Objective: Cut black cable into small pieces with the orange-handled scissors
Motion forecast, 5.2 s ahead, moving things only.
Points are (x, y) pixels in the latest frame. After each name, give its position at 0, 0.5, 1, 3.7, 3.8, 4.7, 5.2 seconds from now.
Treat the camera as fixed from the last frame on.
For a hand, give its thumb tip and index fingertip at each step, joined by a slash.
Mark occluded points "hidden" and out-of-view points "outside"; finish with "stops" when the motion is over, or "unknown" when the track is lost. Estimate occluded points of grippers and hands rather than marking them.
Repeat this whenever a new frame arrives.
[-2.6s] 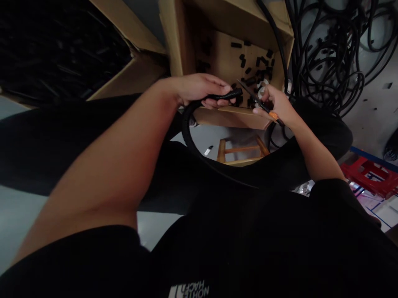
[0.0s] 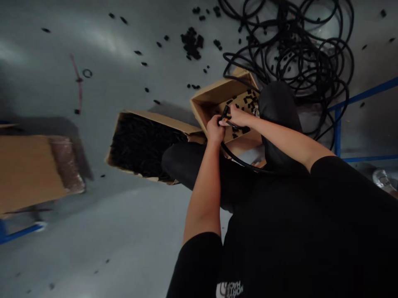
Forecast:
orange-handled scissors: (229, 122) (234, 125) (235, 123) (239, 125) (240, 126) (235, 123) (238, 127)
left hand: (224, 122)/(224, 121) (231, 123)/(226, 129) (231, 125)/(227, 125) (219, 117)/(218, 123) (219, 119)/(218, 123) (234, 117)/(229, 123) (233, 122)/(229, 128)
right hand: (224, 127)/(227, 113) (236, 128)/(236, 126) (235, 126)/(236, 123) (235, 135)/(240, 129) (235, 137)/(241, 130) (234, 127)/(233, 120) (231, 127)/(237, 127)

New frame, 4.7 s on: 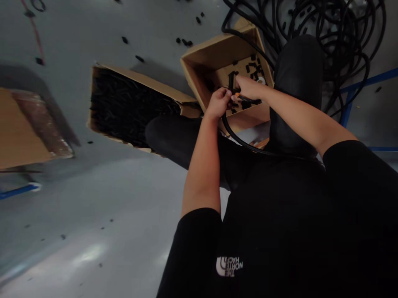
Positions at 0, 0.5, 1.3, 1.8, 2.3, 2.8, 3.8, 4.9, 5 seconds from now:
orange-handled scissors: (237, 94) (240, 99) (246, 96) (243, 91) (244, 88) (239, 85) (240, 90) (245, 85) (247, 86)
long black cable: (225, 121) (225, 123) (233, 114) (234, 110) (230, 120) (214, 111) (236, 129) (230, 109) (233, 107)
left hand: (237, 85)/(230, 93) (234, 93)/(230, 100) (225, 88)/(225, 90) (228, 80)/(229, 89) (234, 84)/(231, 93) (223, 72)/(225, 90) (233, 94)/(235, 95) (227, 81)/(227, 88) (226, 80)/(228, 88)
right hand: (235, 98)/(234, 90) (232, 98)/(239, 100) (240, 107)/(244, 99) (240, 99)/(243, 91) (233, 99)/(241, 88) (231, 97)/(234, 83) (236, 100)/(242, 89) (237, 97)/(246, 88) (241, 98)/(247, 88)

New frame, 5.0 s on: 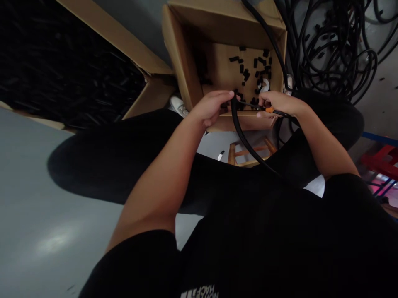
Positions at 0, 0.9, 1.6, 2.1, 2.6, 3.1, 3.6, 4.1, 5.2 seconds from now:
orange-handled scissors: (261, 108) (253, 104) (249, 107) (247, 106) (253, 109) (248, 114) (249, 115) (249, 115) (250, 109)
long black cable: (236, 123) (231, 131) (228, 135) (225, 141) (221, 125) (220, 127) (225, 124) (227, 134) (235, 127)
left hand: (239, 92)/(238, 99) (248, 95)/(239, 101) (247, 99)/(236, 105) (239, 107)/(232, 104) (235, 96)/(228, 102) (229, 94)/(232, 101) (230, 90)/(231, 97) (245, 104)/(235, 113) (249, 96)/(236, 104)
right hand: (250, 119)/(259, 108) (251, 108)/(249, 100) (248, 113)/(247, 105) (244, 111)/(246, 106) (251, 116)/(252, 110) (245, 123)/(244, 115) unknown

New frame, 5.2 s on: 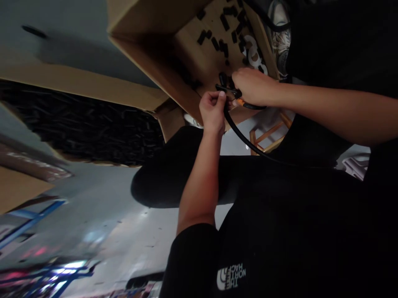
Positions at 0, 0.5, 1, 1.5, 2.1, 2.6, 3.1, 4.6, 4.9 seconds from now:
orange-handled scissors: (236, 94) (239, 96) (238, 95) (249, 99) (242, 94) (242, 109) (240, 100) (237, 94) (241, 99)
long black cable: (231, 123) (230, 126) (231, 125) (235, 125) (233, 126) (225, 144) (228, 136) (220, 130) (222, 132)
left hand: (225, 80)/(221, 96) (224, 86)/(218, 99) (223, 84)/(220, 98) (218, 93)/(219, 100) (215, 82)/(224, 100) (221, 100)/(221, 119) (224, 83)/(225, 103) (215, 87)/(220, 99) (227, 90)/(228, 104)
right hand: (237, 103)/(234, 91) (240, 102)/(233, 91) (240, 95)/(235, 85) (254, 111)/(245, 97) (243, 98)/(239, 89) (236, 118)/(225, 101) (242, 100)/(234, 97) (240, 99)/(230, 90) (242, 108)/(233, 97)

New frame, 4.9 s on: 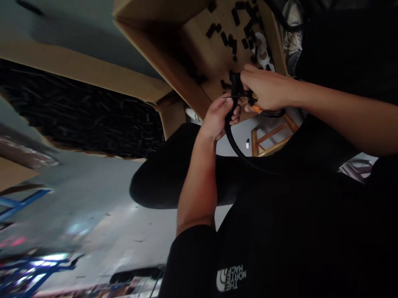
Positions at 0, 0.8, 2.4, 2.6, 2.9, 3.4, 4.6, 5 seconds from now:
orange-handled scissors: (250, 99) (250, 98) (367, 190) (377, 180) (363, 149) outside (234, 67) (230, 69)
long black cable: (228, 131) (236, 136) hidden hidden (215, 198) (177, 246) (188, 99) (193, 94)
left hand: (237, 88)/(236, 102) (247, 86)/(237, 100) unknown
right hand: (250, 108)/(242, 95) (251, 104)/(251, 99) (361, 214)/(339, 185) (372, 196)/(359, 173) (344, 145)/(353, 143) (380, 130)/outside (232, 83)/(228, 65) (230, 88)/(224, 71)

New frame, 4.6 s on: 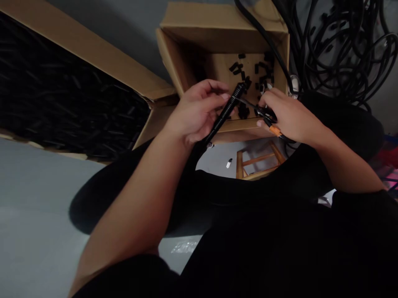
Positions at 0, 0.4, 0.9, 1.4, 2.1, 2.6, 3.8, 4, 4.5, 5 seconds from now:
orange-handled scissors: (262, 113) (258, 112) (256, 114) (258, 112) (259, 119) (261, 114) (267, 122) (269, 115) (269, 119) (265, 115)
long black cable: (219, 123) (223, 119) (232, 112) (231, 101) (230, 108) (222, 108) (184, 149) (207, 129) (225, 120) (229, 98)
left hand: (234, 96)/(224, 91) (240, 96)/(223, 99) (242, 96)/(232, 96) (243, 105)/(234, 100) (243, 111)/(233, 105) (234, 107)/(229, 105) (229, 119)/(236, 112) (228, 111)/(229, 99) (238, 107)/(219, 95) (239, 103)/(224, 94)
right hand: (258, 122)/(258, 109) (252, 123)/(252, 111) (241, 119)/(248, 106) (239, 121)/(248, 105) (238, 125)/(240, 83) (241, 122)/(253, 109) (247, 135)/(256, 119) (252, 130)/(260, 115) (248, 126)/(259, 116) (247, 123)/(259, 112)

